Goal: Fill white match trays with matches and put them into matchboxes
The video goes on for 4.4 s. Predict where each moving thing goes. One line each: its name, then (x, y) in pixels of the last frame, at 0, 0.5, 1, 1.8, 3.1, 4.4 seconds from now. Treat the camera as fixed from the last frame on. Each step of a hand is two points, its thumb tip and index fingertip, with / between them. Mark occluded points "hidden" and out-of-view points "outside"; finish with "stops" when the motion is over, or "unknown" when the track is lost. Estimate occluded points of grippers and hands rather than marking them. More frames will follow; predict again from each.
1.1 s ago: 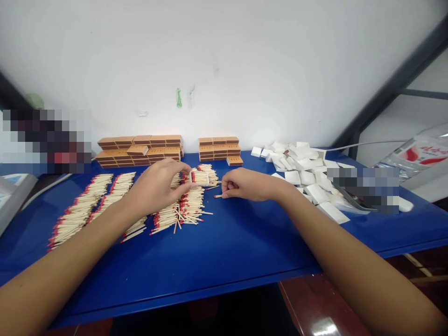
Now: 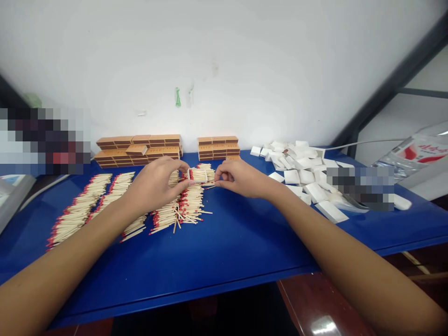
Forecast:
few red-tipped matches: hidden (211, 188) (217, 190) (217, 190) (206, 177) hidden
right hand: (219, 184)/(219, 185) (215, 187)/(216, 189) (222, 192)/(228, 191) (225, 190)/(226, 191) (210, 181)/(213, 184) (225, 183)/(227, 183)

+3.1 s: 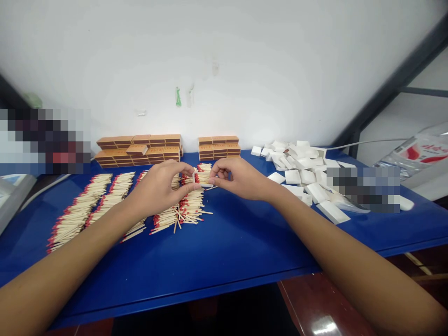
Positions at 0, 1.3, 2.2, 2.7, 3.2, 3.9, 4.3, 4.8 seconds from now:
few red-tipped matches: hidden (216, 189) (215, 189) (213, 185) (207, 179) hidden hidden hidden
left hand: (202, 187)/(195, 177) (192, 179)/(186, 171) (193, 180)/(186, 171) (193, 181)/(187, 172) (202, 189)/(196, 178) (203, 189)/(196, 178) (204, 189)/(198, 177) (205, 190)/(199, 180)
right hand: (210, 181)/(214, 184) (225, 183)/(227, 183) (221, 187)/(224, 189) (219, 182)/(222, 185) (210, 178)/(214, 181) (215, 175)/(217, 178) (210, 177)/(214, 179) (202, 180)/(208, 187)

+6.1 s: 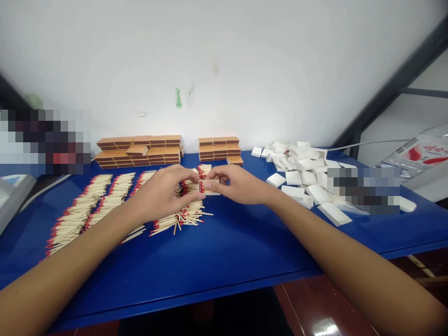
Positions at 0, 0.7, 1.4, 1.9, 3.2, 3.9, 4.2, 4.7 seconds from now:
white match tray: (209, 187) (196, 173) (197, 175) (200, 184) (206, 183) (203, 186) hidden hidden
orange matchbox sleeve: (172, 151) (172, 151) (172, 151) (171, 152) (227, 184) (214, 185) (209, 196) (225, 166)
left hand: (204, 196)/(201, 186) (192, 181)/(186, 173) (192, 183)/(186, 176) (197, 190)/(192, 182) (202, 191)/(195, 183) (207, 198)/(202, 184) (208, 216)/(204, 191) (196, 186)/(195, 178)
right hand: (202, 185)/(210, 190) (239, 155)/(240, 158) (211, 154)/(214, 156) (173, 159)/(173, 149) (229, 195)/(229, 184) (220, 198)/(216, 180) (218, 206)/(209, 186) (227, 173)/(226, 162)

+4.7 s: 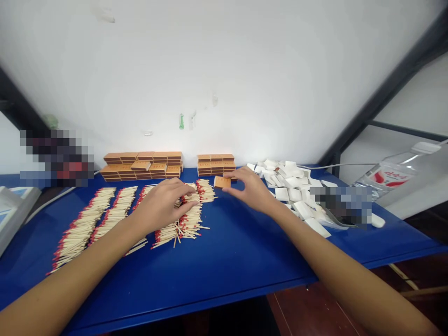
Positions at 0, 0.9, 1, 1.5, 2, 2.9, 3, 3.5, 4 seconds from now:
white match tray: hidden hidden hidden hidden hidden (265, 174) (264, 174) (207, 183) (199, 193)
left hand: (196, 201)/(195, 194) (189, 194)/(188, 191) (189, 194)/(188, 191) (187, 193)/(186, 189) (188, 192)/(185, 189) (186, 192)/(184, 191) (186, 192)/(183, 191) (198, 204)/(194, 189) (196, 200)/(196, 190)
right hand: (224, 189)/(223, 179) (214, 177)/(212, 180) (209, 178)/(206, 182) (204, 178)/(198, 180) (206, 183)/(200, 187) (264, 180)/(272, 177) (265, 179)/(271, 177) (206, 186)/(213, 193) (201, 193)/(206, 200)

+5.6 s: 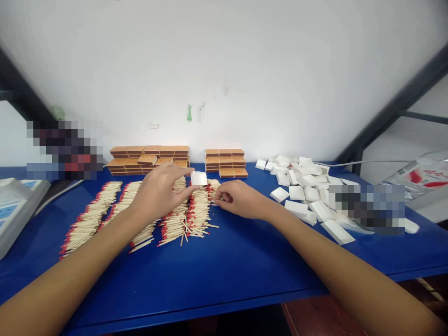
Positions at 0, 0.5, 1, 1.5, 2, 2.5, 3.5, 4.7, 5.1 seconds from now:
white match tray: (199, 178) (199, 179) (200, 180) (199, 180) (199, 180) (199, 180) (200, 180) (209, 188) (208, 182)
few red-tipped matches: (214, 203) (218, 206) (218, 206) (218, 206) (218, 206) (218, 206) (217, 206) (211, 189) hidden
left hand: (200, 187)/(196, 173) (199, 188)/(195, 174) (198, 187)/(195, 174) (198, 188)/(195, 173) (198, 187)/(194, 174) (197, 188)/(195, 174) (197, 188)/(195, 175) (209, 196)/(209, 182) (206, 191)/(204, 175)
right hand: (220, 202)/(219, 206) (226, 204)/(227, 206) (225, 204)/(228, 206) (224, 201)/(225, 204) (224, 201)/(225, 204) (224, 200)/(224, 203) (221, 204)/(223, 207) (215, 189)/(215, 190) (219, 181)/(221, 183)

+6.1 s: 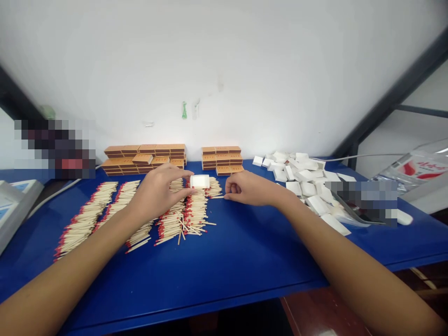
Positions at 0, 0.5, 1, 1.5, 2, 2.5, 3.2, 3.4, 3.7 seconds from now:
few red-tipped matches: (218, 197) (218, 194) (226, 195) (228, 199) (218, 200) (218, 199) (218, 201) (218, 190) (207, 184)
right hand: (227, 198)/(230, 198) (223, 192)/(225, 195) (227, 190)/(225, 191) (235, 197)/(234, 200) (221, 200)/(221, 198) (225, 196)/(226, 200) (224, 199)/(226, 202) (221, 189)/(223, 193) (216, 184)/(216, 186)

